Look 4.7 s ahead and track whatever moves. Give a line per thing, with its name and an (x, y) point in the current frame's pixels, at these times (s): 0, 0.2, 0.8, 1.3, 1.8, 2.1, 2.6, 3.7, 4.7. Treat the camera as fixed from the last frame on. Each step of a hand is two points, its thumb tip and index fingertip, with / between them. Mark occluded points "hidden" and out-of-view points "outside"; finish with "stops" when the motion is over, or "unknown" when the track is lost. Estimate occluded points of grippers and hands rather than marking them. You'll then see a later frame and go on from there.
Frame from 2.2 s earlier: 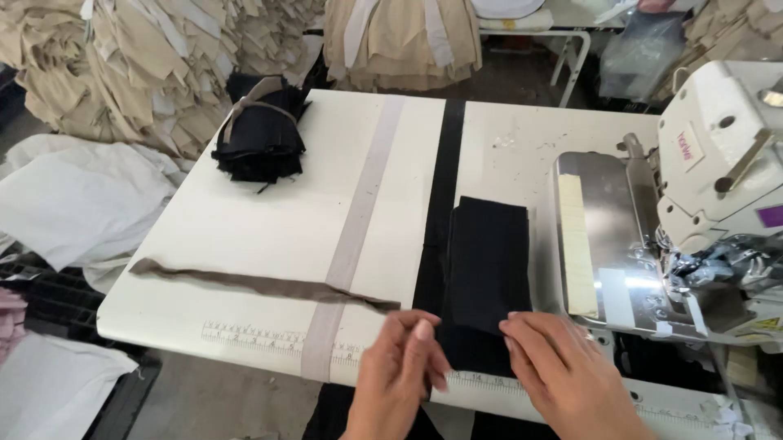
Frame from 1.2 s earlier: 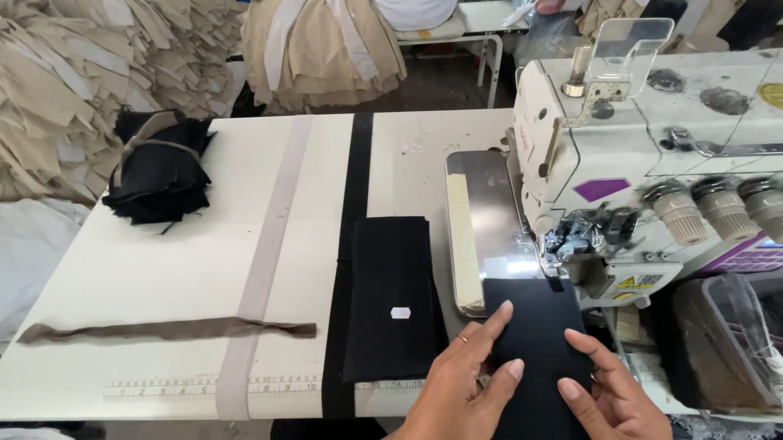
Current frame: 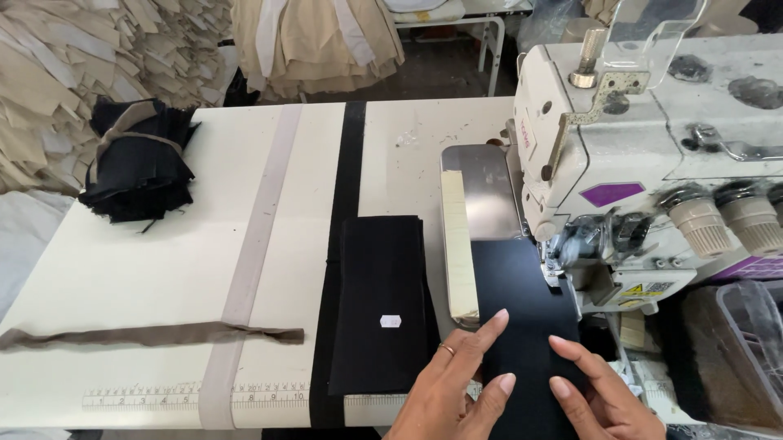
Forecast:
black fabric piece: (524, 336) (518, 306) (501, 222) (453, 116) (134, 279) (156, 311) (149, 337) stops
black fabric piece with white sticker: (383, 306) (383, 306) (383, 306) (383, 306) (383, 306) (383, 306) (381, 294) (534, 363) (521, 308)
left hand: (509, 375)/(504, 312) (510, 376)/(506, 314) (503, 359)/(500, 311) (438, 103)/(425, 102) (123, 289)/(108, 258) (161, 315)/(95, 290) (310, 337)/(316, 321) (505, 372)/(487, 301) (505, 373)/(499, 308)
right hand: (558, 383)/(556, 339) (551, 370)/(555, 329) (552, 370)/(546, 330) (460, 402)/(437, 377) (403, 403)/(393, 359) (416, 389)/(395, 354) (408, 377)/(401, 352) (560, 392)/(567, 340) (557, 370)/(562, 328)

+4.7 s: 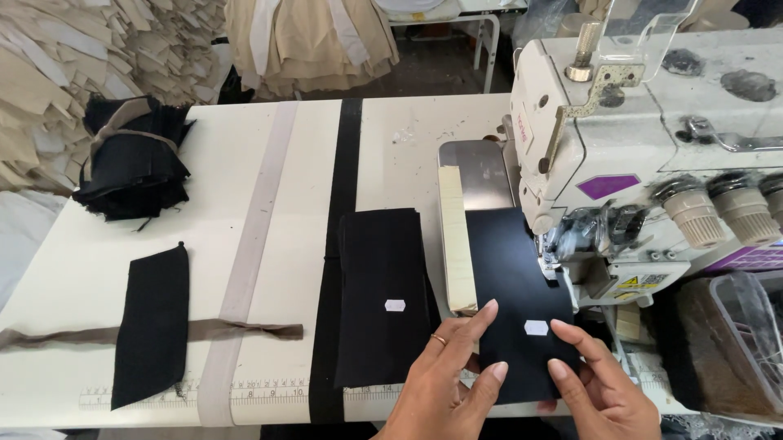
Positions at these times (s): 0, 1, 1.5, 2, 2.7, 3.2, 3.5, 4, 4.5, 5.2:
black fabric piece with white sticker: (516, 303) (478, 149) (135, 242) (171, 305) (167, 321) stops
black fabric piece with white sticker: (384, 297) (384, 297) (384, 297) (384, 297) (383, 287) (524, 355) (531, 357) (526, 356) (523, 339) (506, 253)
left hand: (501, 368)/(495, 303) (455, 114)/(448, 122) (113, 223)/(104, 179) (167, 297)/(137, 271) (322, 300)/(345, 294) (478, 381)/(485, 325) (508, 374)/(498, 306) (505, 367)/(489, 301) (503, 361)/(494, 297) (503, 356)/(491, 293)
right hand: (553, 365)/(558, 323) (448, 409)/(430, 389) (394, 383)/(385, 340) (408, 371)/(391, 347) (419, 365)/(409, 351) (560, 407)/(574, 333) (567, 399)/(566, 346) (568, 400)/(566, 344) (563, 383)/(562, 340) (563, 342)/(563, 305)

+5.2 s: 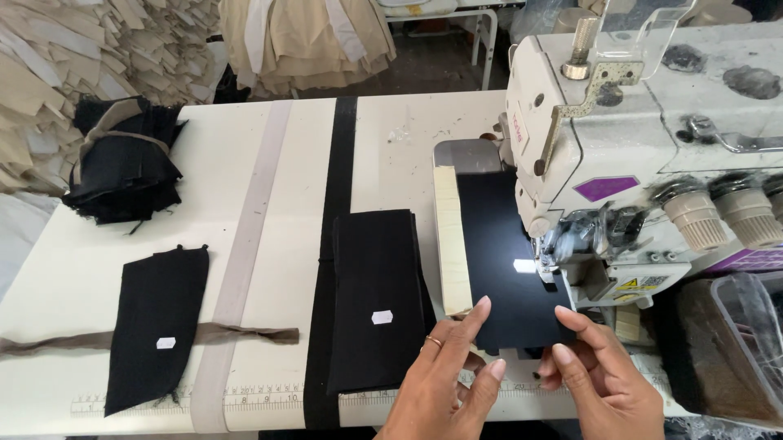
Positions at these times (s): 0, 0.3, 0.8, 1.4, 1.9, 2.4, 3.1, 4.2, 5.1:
black fabric piece with white sticker: (502, 259) (491, 200) (422, 88) (164, 322) (145, 330) stops
black fabric piece with white sticker: (377, 301) (377, 301) (377, 301) (377, 301) (377, 301) (372, 299) (541, 381) (523, 339) (501, 225)
left hand: (499, 366)/(487, 301) (500, 335)/(501, 295) (412, 71)/(400, 71) (166, 316)/(119, 294) (263, 331)/(242, 289) (288, 339)/(320, 307) (518, 385)/(504, 310) (508, 364)/(499, 299) (504, 365)/(495, 298)
right hand: (561, 349)/(560, 310) (561, 356)/(555, 324) (425, 388)/(412, 358) (401, 398)/(381, 363) (392, 395)/(381, 362) (401, 372)/(387, 358) (571, 422)/(584, 366) (560, 377)/(567, 336) (558, 348)/(563, 310)

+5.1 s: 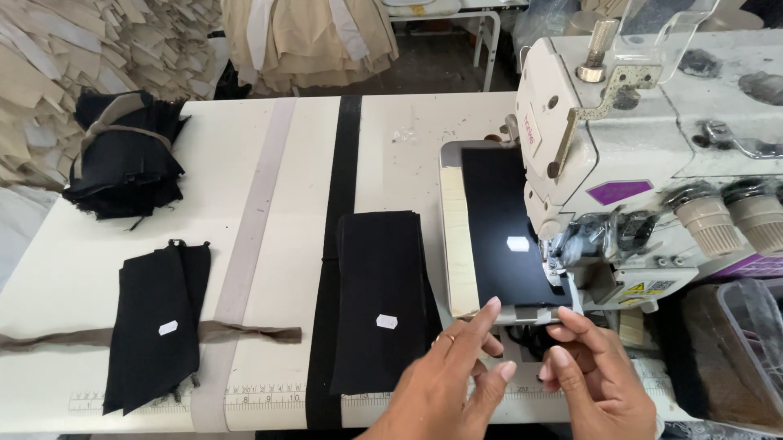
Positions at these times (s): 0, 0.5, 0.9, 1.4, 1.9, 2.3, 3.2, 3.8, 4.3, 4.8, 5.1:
black fabric piece with white sticker: (504, 229) (486, 146) (238, 166) (155, 320) (157, 333) stops
black fabric piece with white sticker: (379, 302) (379, 302) (379, 302) (354, 309) (371, 355) (417, 357) (540, 365) (527, 323) (516, 262) (503, 182) (461, 110)
left hand: (506, 369)/(497, 301) (460, 115)/(447, 122) (224, 138)/(216, 128) (162, 313)/(105, 285) (355, 343)/(356, 281) (396, 359)/(393, 284) (511, 368)/(499, 301) (511, 369)/(508, 308) (507, 368)/(502, 305) (501, 213)/(476, 166) (444, 95)/(432, 103)
right hand: (559, 352)/(565, 314) (426, 392)/(411, 356) (408, 391)/(390, 350) (400, 374)/(388, 350) outside/(420, 422) (501, 396)/(501, 340) (575, 387)/(579, 333) (566, 366)/(575, 328) (565, 346)/(569, 303) (535, 376)/(530, 339) (463, 410)/(440, 390)

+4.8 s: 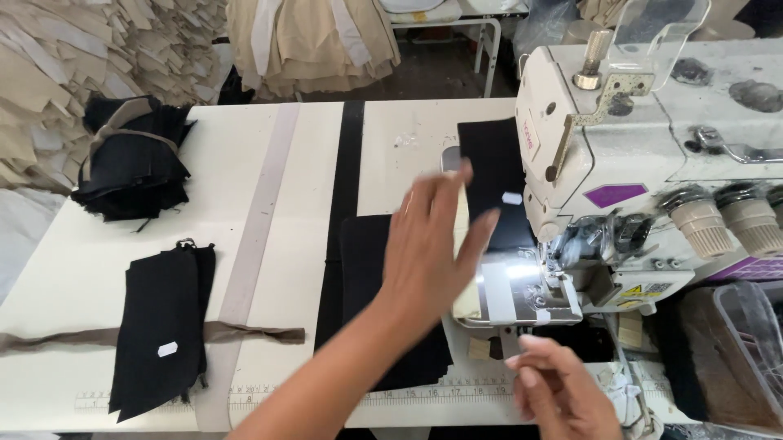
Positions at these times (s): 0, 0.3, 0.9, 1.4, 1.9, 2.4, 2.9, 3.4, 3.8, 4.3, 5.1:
black fabric piece with white sticker: (495, 186) (458, 116) (149, 282) (182, 310) stops
black fabric piece with white sticker: (369, 275) (369, 275) (369, 275) (368, 297) (378, 312) (380, 301) (377, 303) (370, 299) (372, 292) (384, 326) (540, 370)
left hand: (493, 216)/(469, 170) (441, 102)/(429, 109) (136, 282)/(124, 242) (279, 326)/(289, 325) (358, 338)/(349, 297) (354, 327)/(348, 284) (338, 350)/(341, 304) (336, 354)/(347, 333) (343, 356)/(352, 328) (367, 320)/(345, 259) (520, 379)/(501, 304)
right hand: (527, 376)/(523, 340) (455, 407)/(434, 388) (391, 392)/(379, 356) (404, 375)/(396, 352) (408, 409)/(399, 387) (403, 397)/(397, 362) (413, 388)/(404, 362) (414, 374)/(411, 359) (402, 366)/(399, 350) (402, 428)/(398, 407) (568, 396)/(574, 342)

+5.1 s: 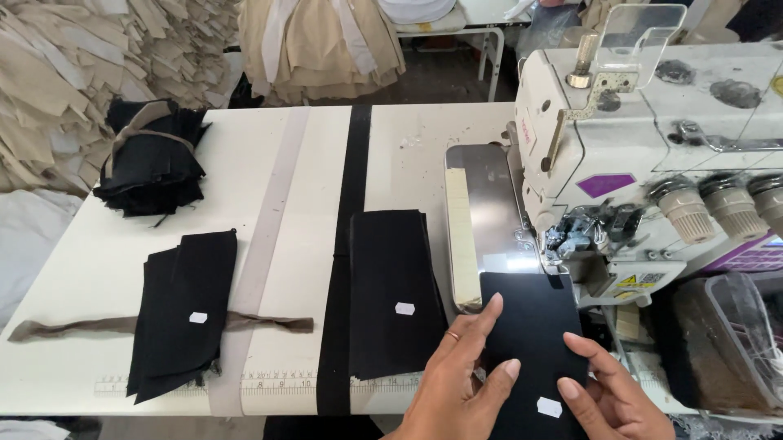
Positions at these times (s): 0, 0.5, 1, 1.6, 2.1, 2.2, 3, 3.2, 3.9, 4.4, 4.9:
black fabric piece with white sticker: (533, 357) (529, 352) (527, 333) (518, 294) (508, 247) (507, 238) (417, 113) (240, 180) (192, 308) stops
black fabric piece with white sticker: (393, 293) (393, 293) (393, 293) (393, 293) (393, 293) (393, 293) (393, 293) (393, 293) (396, 329) (516, 362) (534, 352)
left hand: (513, 364)/(497, 295) (511, 359)/(495, 293) (509, 358)/(499, 294) (505, 359)/(496, 296) (501, 356)/(493, 295) (503, 359)/(492, 296) (393, 91)/(385, 78) (213, 174)/(195, 129) (374, 324)/(362, 273) (496, 364)/(488, 297) (518, 352)/(499, 280)
right hand: (563, 386)/(569, 335) (559, 380)/(564, 332) (556, 368)/(564, 329) (554, 359)/(561, 320) (555, 348)/(560, 313) (558, 347)/(564, 309) (428, 374)/(417, 338) (398, 393)/(394, 343) outside/(396, 414) (554, 407)/(584, 349) (573, 389)/(577, 341)

